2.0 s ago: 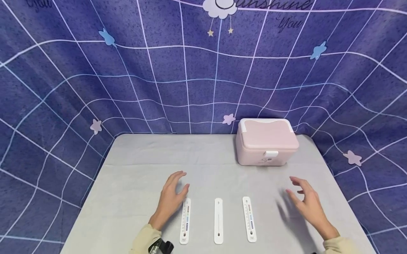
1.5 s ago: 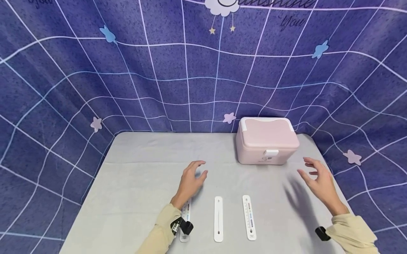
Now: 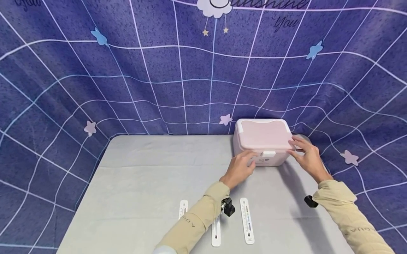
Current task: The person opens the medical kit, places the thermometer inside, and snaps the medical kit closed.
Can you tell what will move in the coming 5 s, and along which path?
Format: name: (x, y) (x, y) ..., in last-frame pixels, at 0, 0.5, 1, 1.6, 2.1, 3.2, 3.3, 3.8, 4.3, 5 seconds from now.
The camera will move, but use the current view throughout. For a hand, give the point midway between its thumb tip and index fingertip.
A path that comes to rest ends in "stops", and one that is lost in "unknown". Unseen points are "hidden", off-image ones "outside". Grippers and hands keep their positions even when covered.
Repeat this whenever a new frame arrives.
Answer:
left hand: (252, 158) (259, 157) (260, 156) (263, 155) (264, 155) (263, 154) stops

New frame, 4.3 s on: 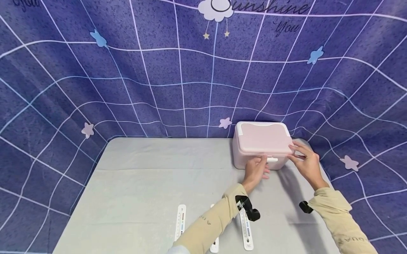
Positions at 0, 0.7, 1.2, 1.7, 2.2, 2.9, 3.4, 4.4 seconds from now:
left hand: (263, 159) (260, 158) (259, 162) (261, 159) (256, 164) (239, 156) (238, 149) (238, 148)

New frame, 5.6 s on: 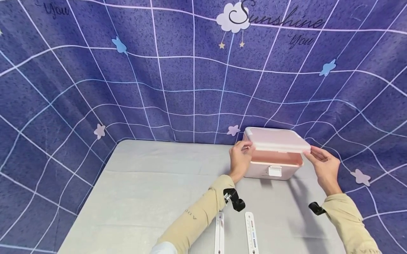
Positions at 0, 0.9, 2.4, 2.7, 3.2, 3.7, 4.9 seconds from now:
left hand: (250, 145) (249, 136) (246, 121) (248, 118) (249, 117) (248, 123) (244, 131)
right hand: (303, 149) (306, 138) (300, 125) (297, 124) (290, 126) (290, 131) (292, 153)

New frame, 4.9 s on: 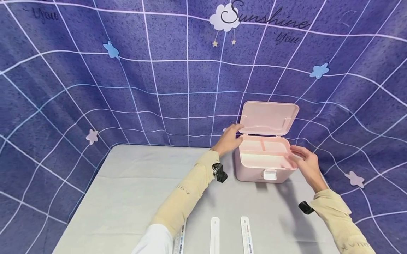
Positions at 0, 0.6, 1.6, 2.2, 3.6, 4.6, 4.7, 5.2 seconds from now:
white thermometer with colored scale: (247, 240) (247, 240) (247, 240) (247, 240) hidden hidden (254, 237) (265, 222)
left hand: (239, 131) (240, 150) (240, 165) stops
right hand: (286, 151) (286, 164) (262, 200) (254, 228) unknown

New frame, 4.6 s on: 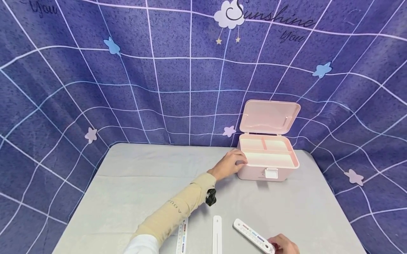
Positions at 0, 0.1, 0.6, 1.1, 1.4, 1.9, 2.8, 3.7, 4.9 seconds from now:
white thermometer with colored scale: hidden (256, 235) (267, 221) (281, 203) (289, 195) (297, 186) (295, 166) (284, 160) (273, 160)

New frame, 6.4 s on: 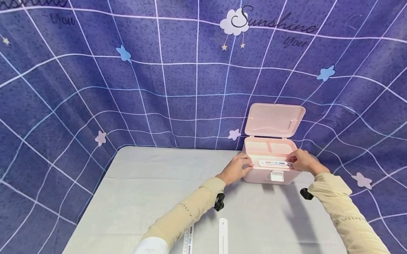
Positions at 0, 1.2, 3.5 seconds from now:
right hand: (286, 165) (278, 200) unknown

